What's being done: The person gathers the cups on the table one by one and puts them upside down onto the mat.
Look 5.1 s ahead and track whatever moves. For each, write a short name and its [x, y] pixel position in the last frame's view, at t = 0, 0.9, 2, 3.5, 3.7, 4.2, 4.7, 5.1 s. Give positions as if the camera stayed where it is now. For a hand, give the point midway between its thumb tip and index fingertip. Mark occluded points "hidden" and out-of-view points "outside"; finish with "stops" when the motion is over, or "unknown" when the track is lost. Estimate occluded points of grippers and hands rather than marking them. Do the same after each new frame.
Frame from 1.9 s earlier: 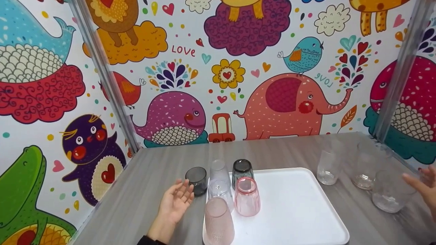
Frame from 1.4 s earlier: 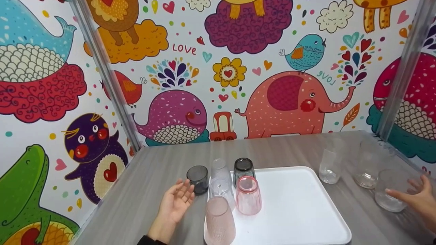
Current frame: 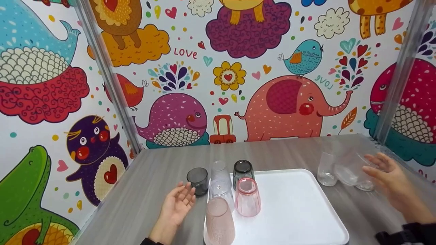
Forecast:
wide clear cup: [354, 167] [307, 169] [280, 176] [253, 225] [253, 225] [253, 226] [250, 222] [250, 222]
left hand: [183, 188] [209, 170] [272, 174] [259, 221] [259, 221] [260, 214] unknown
right hand: [368, 160] [318, 166] [294, 174] [312, 176] [313, 176] [315, 176] [334, 173] [343, 174]

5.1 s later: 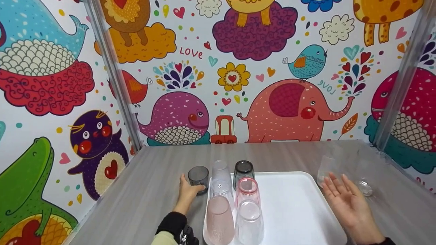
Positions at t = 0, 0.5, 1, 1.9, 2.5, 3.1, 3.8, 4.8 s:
short smoky gray cup: [199, 180] [198, 179] [199, 179] [206, 146] [238, 144] [254, 152] [267, 142] [268, 177]
left hand: [193, 183] [195, 181] [197, 180] [201, 145] [231, 146] [247, 154] [231, 151] [177, 173]
right hand: [343, 178] [355, 180] [359, 183] [354, 183] [310, 161] [259, 152] [271, 146] [266, 174]

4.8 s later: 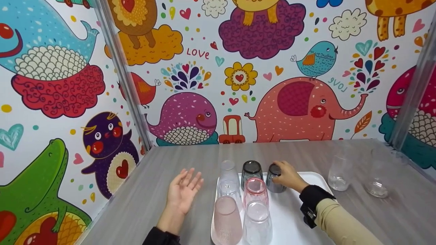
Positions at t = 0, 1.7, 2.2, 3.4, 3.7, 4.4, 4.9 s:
tall clear glass with amber-tinted base: [380, 174] [380, 174] [385, 174] [389, 135] [377, 131] [315, 146] [300, 153]
left hand: [185, 173] [171, 192] [178, 197] [175, 196] [178, 192] [240, 160] [270, 149]
right hand: [274, 175] [414, 143] [397, 164] [403, 132] [398, 130] [335, 147] [318, 154]

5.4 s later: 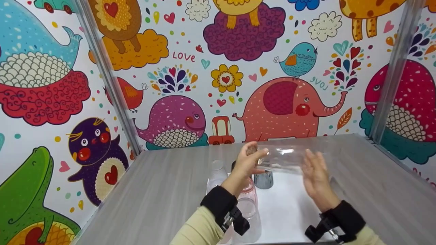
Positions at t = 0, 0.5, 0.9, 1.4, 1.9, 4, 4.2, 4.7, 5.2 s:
tall clear glass with amber-tinted base: [283, 158] [270, 190] [269, 189] [270, 187] [267, 182] stops
tall clear glass: [324, 162] [324, 162] [324, 162] [324, 162] [324, 162] [325, 163] [328, 149] [318, 129] [296, 145]
left hand: [262, 150] [277, 172] [279, 177] [280, 176] [273, 157] [156, 225] [159, 221] [190, 195] [236, 163]
right hand: [313, 154] [332, 163] [334, 167] [338, 168] [345, 170] [331, 155] [335, 145] [335, 126] [313, 146]

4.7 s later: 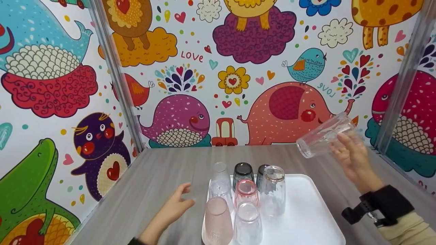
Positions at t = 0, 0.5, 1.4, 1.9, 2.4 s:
tall clear glass: [326, 135] [302, 151] [285, 159] [286, 209] [283, 220]
left hand: [192, 196] [240, 166] [276, 151] [294, 194] [294, 209]
right hand: [342, 134] [319, 152] [329, 158] [353, 168] [352, 174]

